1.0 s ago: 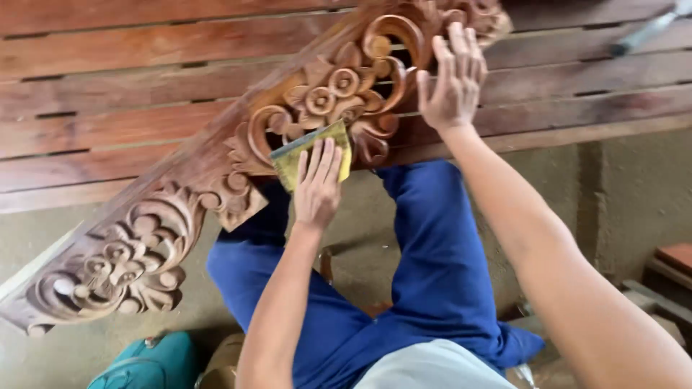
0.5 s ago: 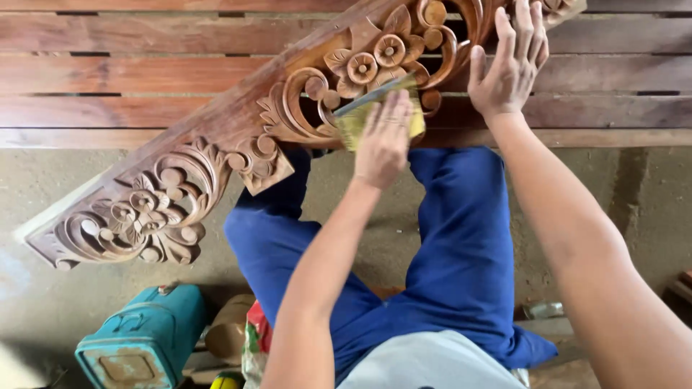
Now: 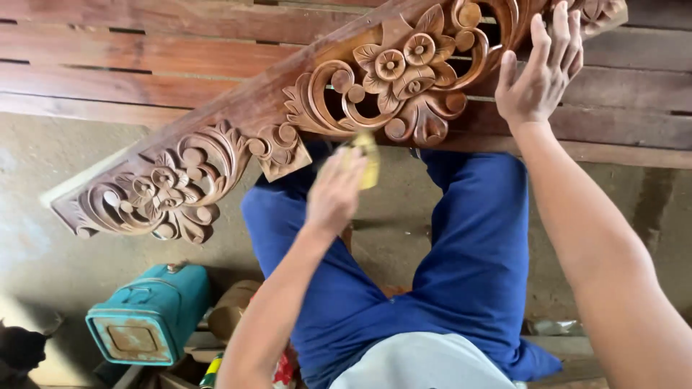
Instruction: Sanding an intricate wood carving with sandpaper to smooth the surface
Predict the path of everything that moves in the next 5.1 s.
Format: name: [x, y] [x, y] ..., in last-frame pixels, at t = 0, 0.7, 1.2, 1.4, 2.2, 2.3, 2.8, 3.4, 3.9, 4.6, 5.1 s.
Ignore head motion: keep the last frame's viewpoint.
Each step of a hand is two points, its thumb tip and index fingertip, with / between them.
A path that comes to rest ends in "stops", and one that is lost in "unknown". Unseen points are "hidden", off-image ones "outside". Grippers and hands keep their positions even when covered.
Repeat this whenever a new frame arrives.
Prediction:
yellow and gray folded sandpaper: [364, 162] [322, 161] [314, 84] [327, 85] [286, 122] [308, 140] [286, 147] [270, 139] [257, 141] [273, 150] [277, 153]
left hand: [351, 178]/[368, 156] [304, 132]/[310, 133] [238, 61]/[241, 63] [241, 62]/[247, 64] [215, 65]/[215, 61] [216, 68]/[214, 61] [208, 63]/[210, 56] [204, 63]/[207, 55] [154, 298]/[312, 252] [177, 63]/[173, 46] [193, 58]/[198, 48]
right hand: [509, 51]/[535, 15] [327, 163]/[336, 132] [318, 93]/[288, 66] [329, 97]/[300, 68] [292, 141]/[268, 127] [310, 153]/[289, 139] [292, 161]/[274, 148] [265, 165]/[260, 135] [262, 163]/[254, 146] [277, 174]/[266, 147] [278, 183]/[264, 146]

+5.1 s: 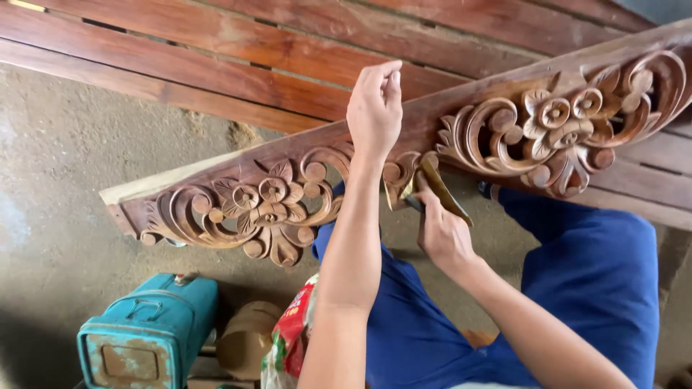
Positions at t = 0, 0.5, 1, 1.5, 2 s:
yellow and gray folded sandpaper: [431, 187] [430, 184] [511, 149] [515, 164] [489, 162]
left hand: [394, 76]/[399, 66] [390, 71]/[395, 62] [397, 75]/[402, 67] [422, 76]/[423, 67] [296, 87]/[296, 77]
right hand: [426, 219]/[416, 178] [421, 212]/[412, 184] [522, 175]/[514, 153] [499, 188]/[497, 164] [482, 162]/[498, 149]

